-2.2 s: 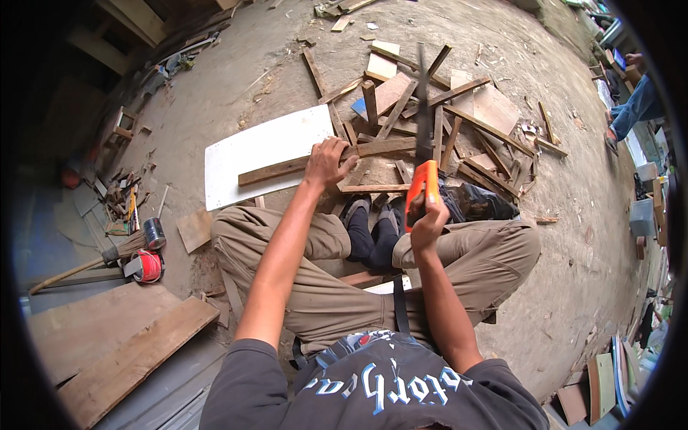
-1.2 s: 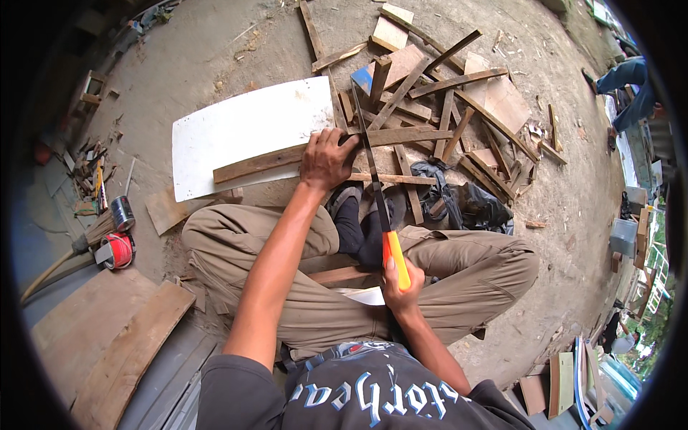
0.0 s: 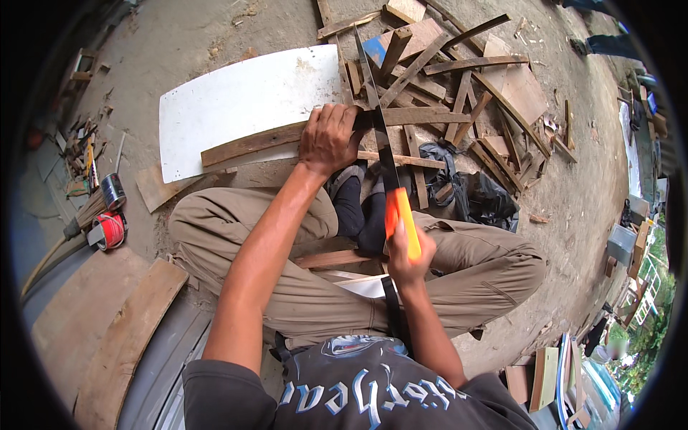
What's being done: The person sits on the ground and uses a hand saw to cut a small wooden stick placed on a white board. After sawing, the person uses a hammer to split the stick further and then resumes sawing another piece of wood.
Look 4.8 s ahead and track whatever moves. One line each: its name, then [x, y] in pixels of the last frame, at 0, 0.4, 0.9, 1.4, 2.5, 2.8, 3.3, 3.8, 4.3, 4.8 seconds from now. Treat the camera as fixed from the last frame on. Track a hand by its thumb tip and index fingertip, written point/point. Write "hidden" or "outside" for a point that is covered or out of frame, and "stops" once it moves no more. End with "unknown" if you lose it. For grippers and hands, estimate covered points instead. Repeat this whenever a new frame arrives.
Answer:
hand saw with orange handle: [388, 167] [395, 202] [391, 186] [388, 180] [422, 160] [418, 150] [420, 151] [408, 152] [403, 162] [369, 154]
long brown wooden stick: [333, 124] [334, 122] [334, 122] [335, 122] [333, 113] [349, 127] [355, 131] [328, 99] [323, 108] [322, 114]
left hand: [357, 127]/[352, 109] [359, 136]/[352, 113] [360, 125]/[351, 106] [359, 131]/[352, 109] [342, 121]/[339, 98] [354, 135]/[368, 116] [355, 138]/[367, 120] [328, 110]/[334, 86] [331, 119]/[333, 97] [345, 112]/[336, 94]
right hand: [396, 222]/[393, 239] [405, 263]/[400, 269] [400, 245]/[398, 259] [397, 230]/[393, 245] [412, 197]/[407, 201] [400, 199]/[407, 185] [403, 200]/[409, 184] [394, 204]/[402, 186] [390, 210]/[393, 200] [368, 203]/[369, 207]

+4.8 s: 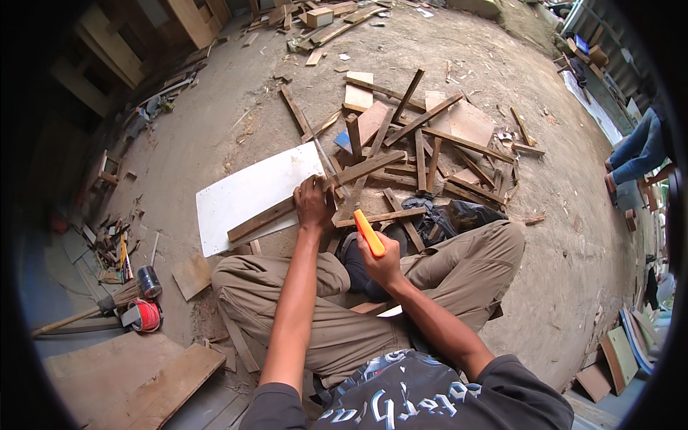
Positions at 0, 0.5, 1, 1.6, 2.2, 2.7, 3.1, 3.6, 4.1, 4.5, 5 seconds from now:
hand saw with orange handle: [349, 202] [350, 206] [351, 207] [360, 210] [340, 173] [384, 191] [378, 193] [383, 192] [374, 196] [372, 194] [366, 195]
long brown wooden stick: [316, 192] [316, 193] [321, 196] [324, 200] [323, 194] [317, 196] [311, 187] [313, 186] [308, 185] stops
left hand: [331, 187]/[322, 177] [331, 196]/[322, 181] [333, 199]/[324, 185] [341, 202]/[333, 186] [337, 195]/[330, 181] [322, 184]/[317, 183] [319, 178]/[315, 176] [322, 189]/[317, 175] [317, 188]/[310, 173] [313, 188]/[305, 174] [312, 198]/[301, 177]
right hand: [358, 236]/[362, 242] [359, 243]/[368, 249] [358, 246]/[370, 248] [370, 251]/[380, 260] [349, 203]/[356, 214] [388, 229]/[389, 235] [382, 231]/[385, 235] [385, 229]/[386, 232] [376, 234]/[381, 237] [375, 234]/[378, 229] [367, 241]/[371, 228]

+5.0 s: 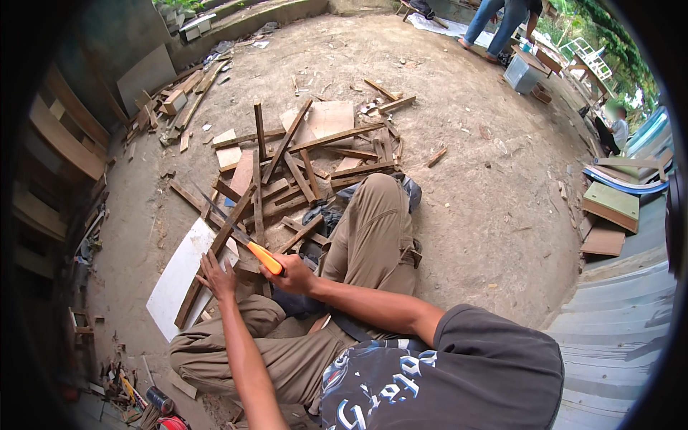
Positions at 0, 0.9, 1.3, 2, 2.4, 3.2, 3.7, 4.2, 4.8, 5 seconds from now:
hand saw with orange handle: [242, 236] [234, 226] [230, 236] [231, 245] [230, 245] [205, 224] [208, 227] [201, 225] stops
left hand: [225, 261]/[209, 249] [212, 258]/[200, 248] [216, 253]/[209, 250] [217, 230]/[218, 237] [215, 231]/[205, 234] [222, 239]/[204, 238] stops
right hand: [262, 271]/[262, 259] [244, 263]/[256, 265] [246, 271]/[258, 271] [249, 276]/[259, 279] [229, 271]/[241, 273] [193, 236]/[200, 244] [195, 235]/[198, 242] [185, 232]/[190, 240] [191, 232]/[194, 237] [185, 240]/[187, 242]

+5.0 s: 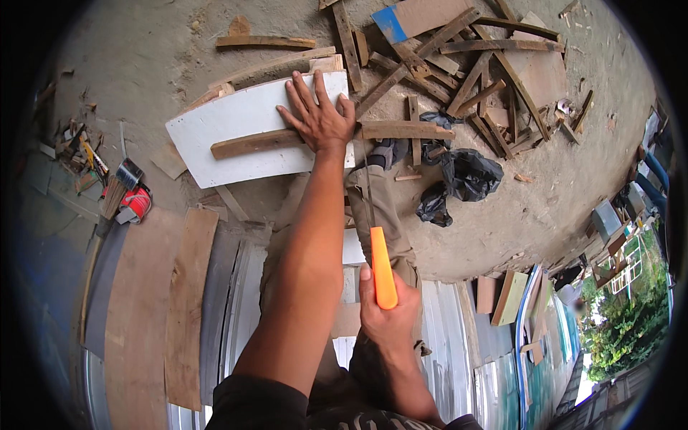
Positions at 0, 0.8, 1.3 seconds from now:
hand saw with orange handle: [372, 210] [378, 198] [375, 195]
right hand: [362, 271]/[367, 284] [377, 258]/[377, 269] [381, 249]/[382, 268]

